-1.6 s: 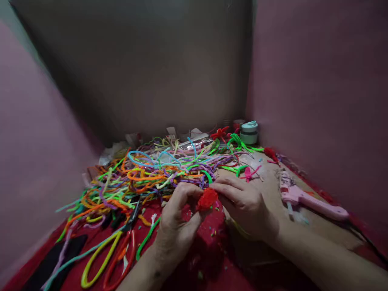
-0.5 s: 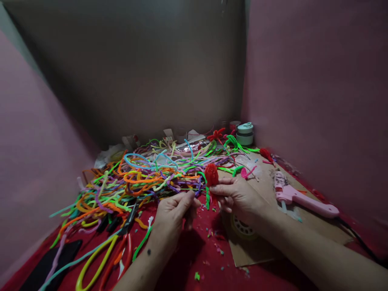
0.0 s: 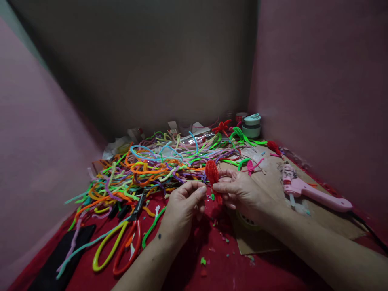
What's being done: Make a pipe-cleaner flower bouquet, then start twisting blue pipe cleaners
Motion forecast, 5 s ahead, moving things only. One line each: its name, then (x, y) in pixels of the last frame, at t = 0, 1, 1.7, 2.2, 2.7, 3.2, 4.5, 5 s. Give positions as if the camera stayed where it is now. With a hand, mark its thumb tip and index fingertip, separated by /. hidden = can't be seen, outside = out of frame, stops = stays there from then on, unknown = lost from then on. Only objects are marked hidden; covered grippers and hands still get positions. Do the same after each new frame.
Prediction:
red pipe-cleaner flower bud: (212, 173) (206, 177) (207, 189) (207, 183) (207, 177) (208, 184) (209, 183) (211, 182)
left hand: (206, 187)/(206, 190) (209, 189)/(207, 191) (212, 200)/(209, 196) (215, 198)/(207, 201) (208, 189)/(208, 192) (210, 195)/(205, 197) (210, 195)/(203, 197) (211, 195)/(199, 201)
right hand: (213, 188)/(216, 178) (207, 191)/(214, 189) (211, 203)/(218, 199) (214, 198)/(217, 194) (212, 190)/(217, 188) (211, 197)/(217, 198) (212, 195)/(217, 195) (217, 188)/(218, 188)

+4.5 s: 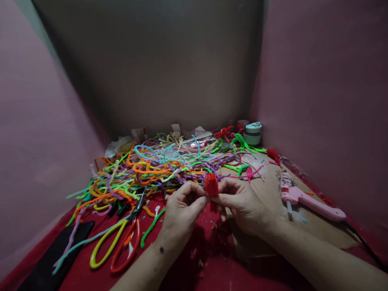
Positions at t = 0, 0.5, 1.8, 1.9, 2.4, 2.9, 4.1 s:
red pipe-cleaner flower bud: (211, 186) (212, 185) (218, 175) (221, 170) (215, 177) (211, 186) (225, 168)
left hand: (211, 197)/(205, 199) (212, 197)/(201, 202) (212, 197)/(200, 206) (211, 195)/(200, 205) (212, 194)/(206, 197) (213, 197)/(211, 196) (177, 177)/(179, 173)
right hand: (214, 197)/(218, 198) (218, 191)/(219, 191) (219, 186)/(225, 184) (221, 182)/(226, 181) (218, 190)/(225, 188) (213, 198)/(221, 197) (224, 180)/(231, 176)

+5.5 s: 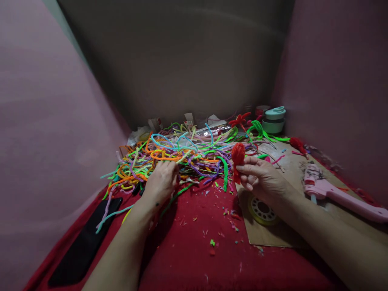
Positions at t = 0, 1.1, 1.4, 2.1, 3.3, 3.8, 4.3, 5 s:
thin dark green stem wire: hidden (194, 187) (207, 182) (223, 190) (228, 187) (225, 188) (226, 188) (223, 184)
left hand: (177, 173)/(178, 176) (198, 179)/(197, 179) (209, 184)/(211, 188) (225, 196)/(227, 201) (230, 192)/(233, 203) (227, 193)/(228, 197) (228, 196)/(231, 203) (224, 190)/(221, 183)
right hand: (237, 169)/(245, 165) (236, 168)/(243, 164) (239, 167)/(244, 162) (238, 165)/(244, 162) (237, 169)/(240, 165) (236, 170)/(238, 167) (235, 169)/(236, 169) (234, 172)/(235, 170)

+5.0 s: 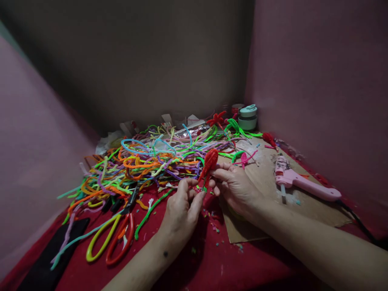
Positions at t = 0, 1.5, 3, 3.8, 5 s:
red pipe-cleaner flower bud: (210, 161) (207, 163) (197, 164) (195, 164) (175, 166)
thin dark green stem wire: (202, 188) hidden (216, 211) (210, 213) (183, 221)
left hand: (203, 193)/(200, 187) (197, 197)/(205, 172) (206, 179)/(201, 181) (207, 178)/(203, 178) (183, 180)/(185, 184)
right hand: (210, 174)/(211, 172) (207, 175)/(212, 174) (205, 176)/(206, 177) (203, 183)/(200, 183) (184, 177)/(183, 176)

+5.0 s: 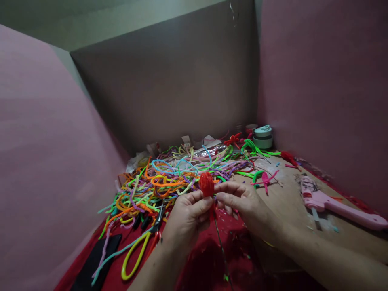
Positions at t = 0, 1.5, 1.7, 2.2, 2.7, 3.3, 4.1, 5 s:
red pipe-cleaner flower bud: (207, 185) (204, 187) (206, 188) (206, 184) (206, 185) (199, 184) (199, 184) (208, 189)
thin dark green stem wire: (219, 238) (211, 255) (215, 257) (214, 263) (210, 260) (213, 250) (213, 249) (215, 256)
yellowish tape roll with white core: hidden (270, 228) (270, 228) (270, 228) (275, 226) (241, 205) (246, 194) (236, 213)
left hand: (216, 198)/(216, 202) (213, 199)/(209, 205) (214, 199)/(211, 205) (212, 198)/(210, 203) (212, 199)/(209, 204) (206, 196)/(208, 198) (205, 195)/(208, 197) (214, 203)/(216, 205)
right hand: (216, 195)/(213, 194) (296, 195)/(287, 187) (334, 203)/(328, 200) (311, 207)/(304, 208) (275, 234)/(256, 201) (242, 205)/(228, 185) (250, 182)/(229, 179) (246, 230)/(235, 185)

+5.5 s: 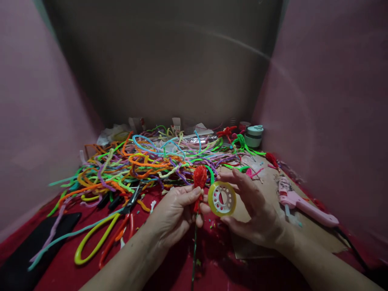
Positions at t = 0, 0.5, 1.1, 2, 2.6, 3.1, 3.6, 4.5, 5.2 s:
red pipe-cleaner flower bud: (200, 178) (201, 178) (207, 182) (208, 183) (208, 183) (209, 183) (201, 175) (198, 174) (194, 172)
thin dark green stem wire: (195, 247) (200, 245) (206, 248) (209, 249) (209, 248) (209, 247) (200, 241) stops
left hand: (206, 192)/(206, 195) (206, 193)/(210, 198) (214, 198)/(221, 199) (217, 200)/(221, 197) (214, 199)/(222, 197) (216, 200)/(223, 196) (206, 189)/(213, 187) (206, 190)/(211, 189) (201, 186)/(204, 183)
right hand: (228, 217)/(238, 173) (227, 217)/(235, 178) (222, 213)/(223, 191) (224, 212)/(224, 192) (227, 216)/(228, 204) (228, 215)/(226, 206) (229, 217)/(230, 188) (227, 218)/(228, 184) (226, 197)/(223, 202)

